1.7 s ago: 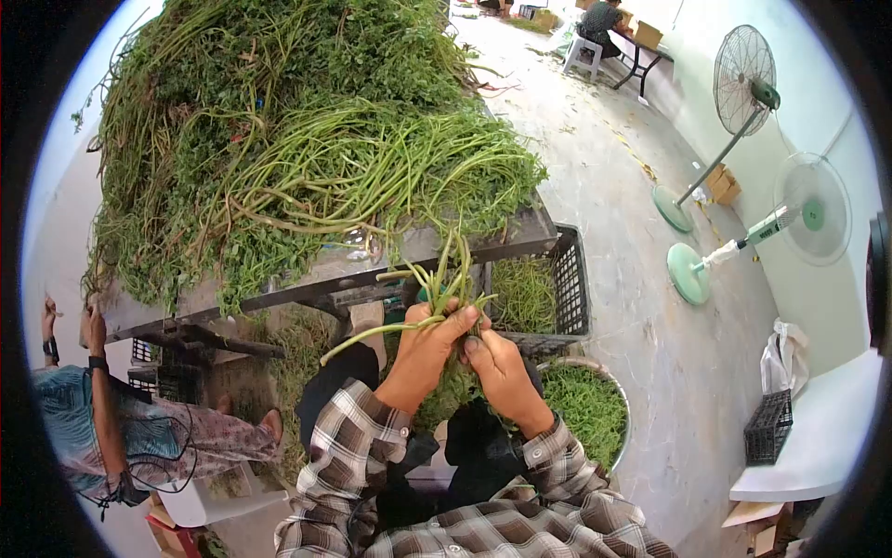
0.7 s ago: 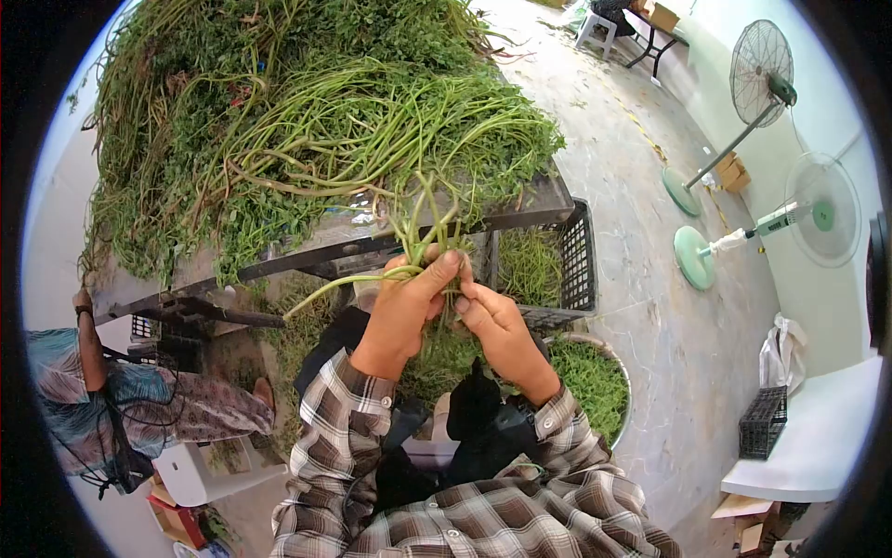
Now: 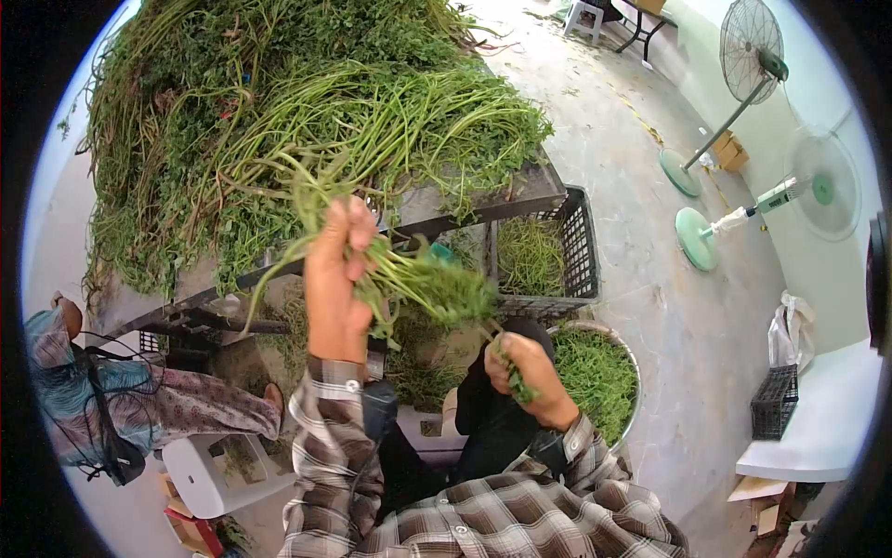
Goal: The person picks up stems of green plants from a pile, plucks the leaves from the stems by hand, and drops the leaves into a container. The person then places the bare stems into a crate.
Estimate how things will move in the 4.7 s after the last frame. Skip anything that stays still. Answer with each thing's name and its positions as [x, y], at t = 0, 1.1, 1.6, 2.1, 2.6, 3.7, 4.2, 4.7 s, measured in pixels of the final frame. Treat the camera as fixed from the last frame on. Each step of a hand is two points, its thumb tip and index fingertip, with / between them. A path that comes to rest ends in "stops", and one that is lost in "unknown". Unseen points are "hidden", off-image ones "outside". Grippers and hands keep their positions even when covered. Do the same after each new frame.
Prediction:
bunch of green stems: [379, 258] [371, 247] [342, 256] [355, 258] [363, 260] [347, 255] [440, 238] [449, 256]
left hand: [337, 203]/[351, 212] [345, 206]/[370, 214] [283, 209]/[305, 211] [316, 208]/[337, 215] [324, 207]/[345, 216] [288, 199]/[310, 211] [473, 253]/[475, 242] [476, 261]/[475, 277]
right hand: [507, 337]/[502, 362] [406, 292]/[396, 294] [451, 305]/[436, 301] [416, 296]/[413, 272] [422, 317]/[425, 293] [535, 302]/[528, 314] [464, 280]/[459, 271] [472, 300]/[474, 292]

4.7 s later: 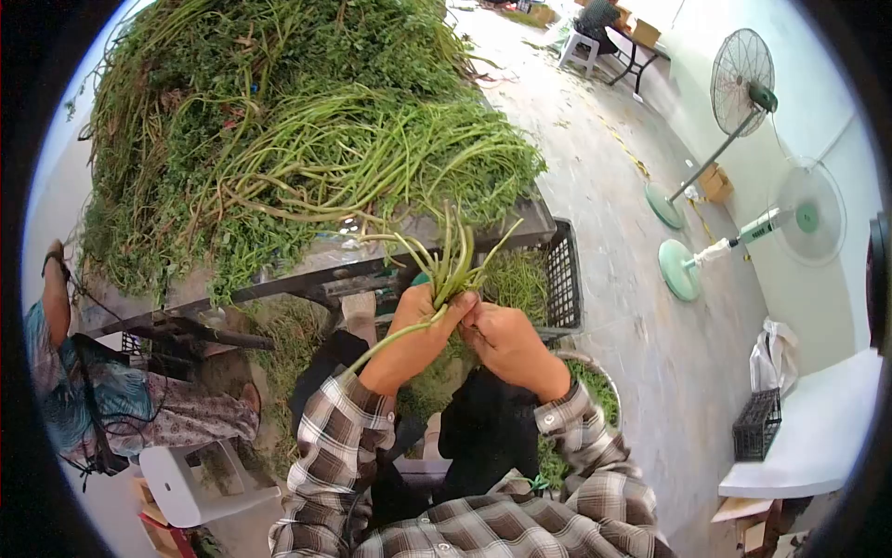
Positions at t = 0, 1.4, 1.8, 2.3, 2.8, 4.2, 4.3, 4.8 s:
bunch of green stems: [446, 286] [378, 293] [372, 290] [348, 295] [347, 302] [284, 289] [307, 292] [439, 287]
left hand: [473, 293]/[470, 307] [310, 228]/[328, 245] [325, 231]/[345, 251] [280, 230]/[299, 245] [287, 235]/[298, 250] [200, 243]/[212, 248] [246, 228]/[261, 236] [474, 304]/[470, 294]
right hand: [466, 328]/[467, 321] [552, 345]/[545, 345] [425, 323]/[428, 308] [464, 343]/[472, 351] [442, 335]/[442, 317] [505, 349]/[502, 361] [530, 342]/[521, 354] [518, 264]/[505, 281]

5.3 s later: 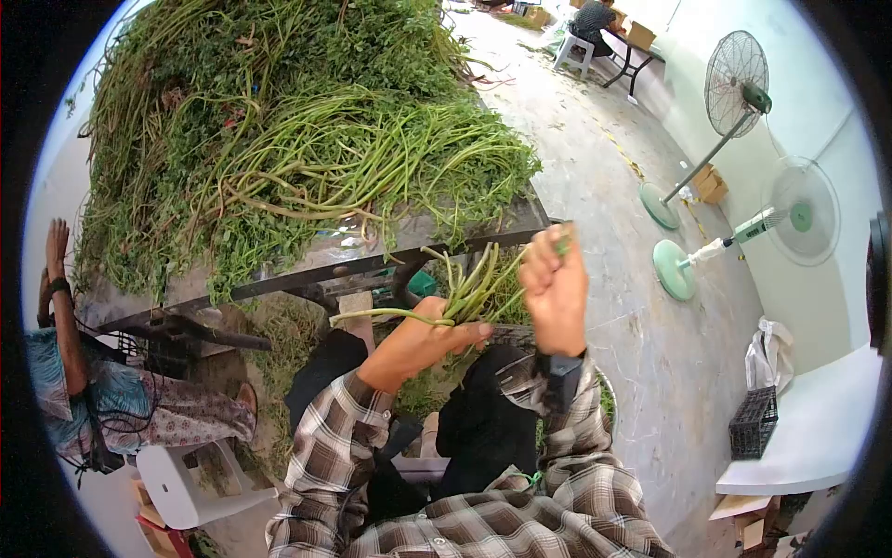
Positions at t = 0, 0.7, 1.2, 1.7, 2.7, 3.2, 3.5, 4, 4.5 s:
bunch of green stems: [463, 300] [447, 288] [424, 281] [449, 294] [342, 293] [337, 294] [342, 297] [353, 299] [328, 295]
left hand: [489, 330]/[478, 338] [477, 309]/[466, 317] [453, 283]/[457, 288] [476, 304]/[478, 319] [293, 230]/[298, 239] [292, 231]/[302, 240] [299, 231]/[311, 240] [313, 234]/[326, 243] [269, 230]/[276, 234]
right hand: [566, 225]/[558, 237] [477, 288]/[462, 285] [461, 292]/[444, 299] [470, 343]/[470, 336] [466, 326]/[460, 317] [402, 340]/[393, 327] [410, 335]/[404, 311] [436, 360]/[435, 350] [483, 366]/[465, 364]

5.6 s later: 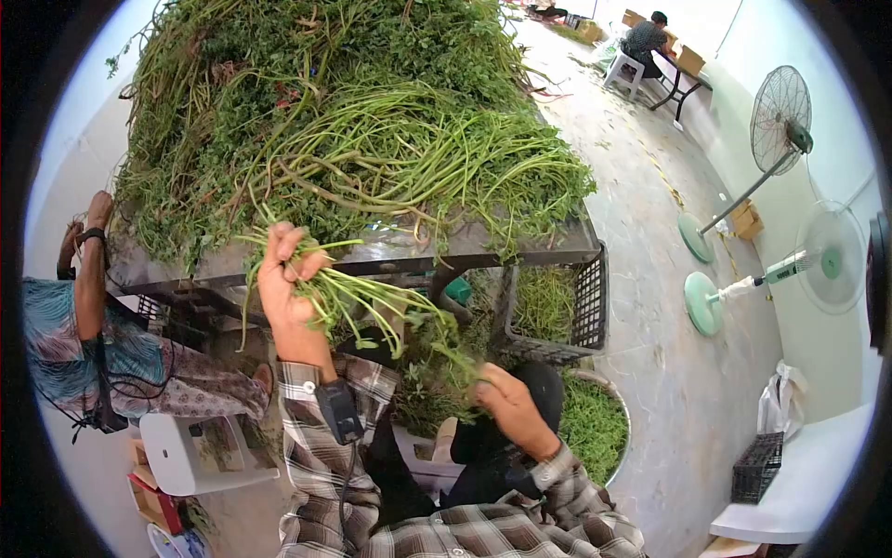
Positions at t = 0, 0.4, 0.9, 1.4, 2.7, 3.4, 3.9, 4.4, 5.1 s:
bunch of green stems: [332, 286] [405, 292] [456, 268] [381, 294] [366, 292] [353, 293] [367, 292] [500, 295] [450, 272]
left hand: [273, 225]/[280, 230] [400, 235]/[409, 248] [492, 279]/[489, 299] [325, 220]/[335, 247] [301, 221]/[310, 233] [294, 223]/[302, 237] [303, 226]/[321, 234] [529, 306]/[527, 304] [459, 254]/[467, 281]
right hand: [476, 390]/[479, 393] [551, 340]/[537, 360] [494, 323]/[480, 339] [543, 338]/[524, 344] [585, 329]/[578, 332] [457, 359]/[454, 355] [602, 333]/[592, 339] [517, 320]/[507, 319] [600, 300]/[591, 309]

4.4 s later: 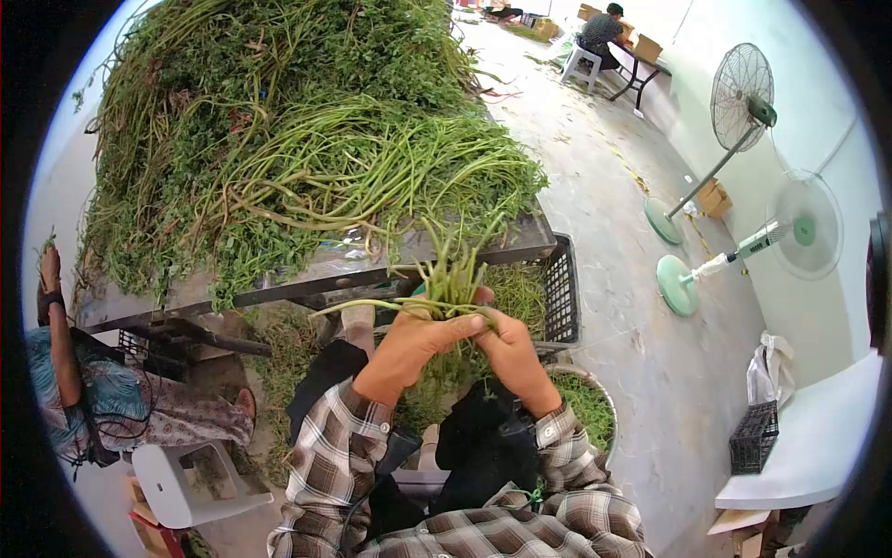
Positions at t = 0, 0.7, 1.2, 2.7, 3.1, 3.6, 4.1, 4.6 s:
bunch of green stems: [450, 300] [393, 282] [391, 306] [462, 284] [472, 290] [461, 300] stops
left hand: [477, 307]/[478, 306] [399, 263]/[411, 289] [375, 252]/[396, 275] [471, 319]/[470, 300] [473, 306]/[481, 307] [455, 291]/[467, 299] [483, 314]/[484, 318] [489, 320]/[488, 317]
right hand: [472, 323]/[463, 323] [562, 294]/[553, 304] [599, 335]/[591, 340] [473, 281]/[456, 273] [493, 283]/[476, 274] [519, 280]/[496, 284] [546, 272]/[535, 277] [525, 278]/[511, 283]

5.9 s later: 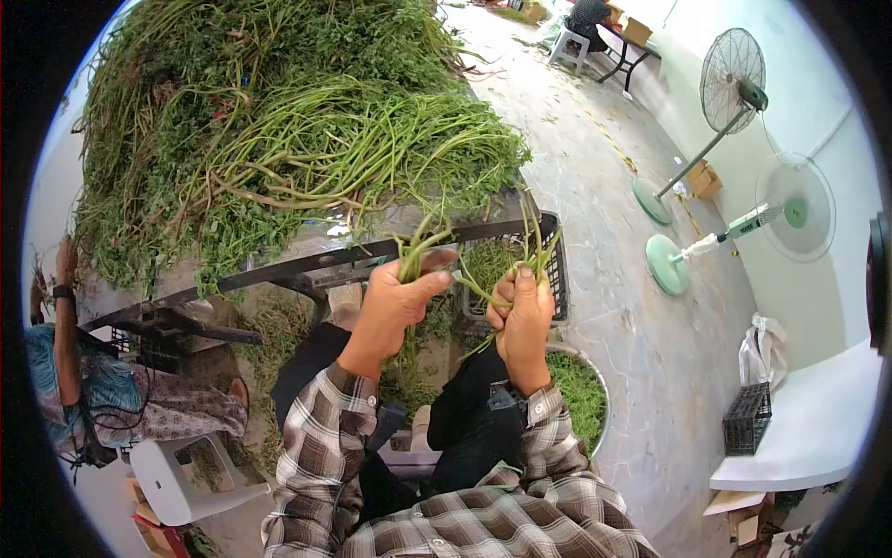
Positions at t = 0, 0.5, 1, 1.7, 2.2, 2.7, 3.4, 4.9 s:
bunch of green stems: [422, 262] [438, 270] [394, 290] [433, 288] [452, 293] [467, 283] [474, 284] [585, 273]
left hand: [443, 271]/[447, 258] [453, 288]/[452, 282] [401, 243]/[421, 248] [423, 257]/[445, 252] [416, 254]/[436, 257] [456, 295]/[450, 286] [439, 293]/[438, 301] [439, 310]/[441, 305]
right hand: [530, 265]/[516, 275] [518, 260]/[503, 273] [552, 258]/[536, 279] [450, 285]/[447, 287] [466, 277]/[462, 277] [461, 281]/[458, 280] [459, 285]/[459, 280] [618, 254]/[606, 253]

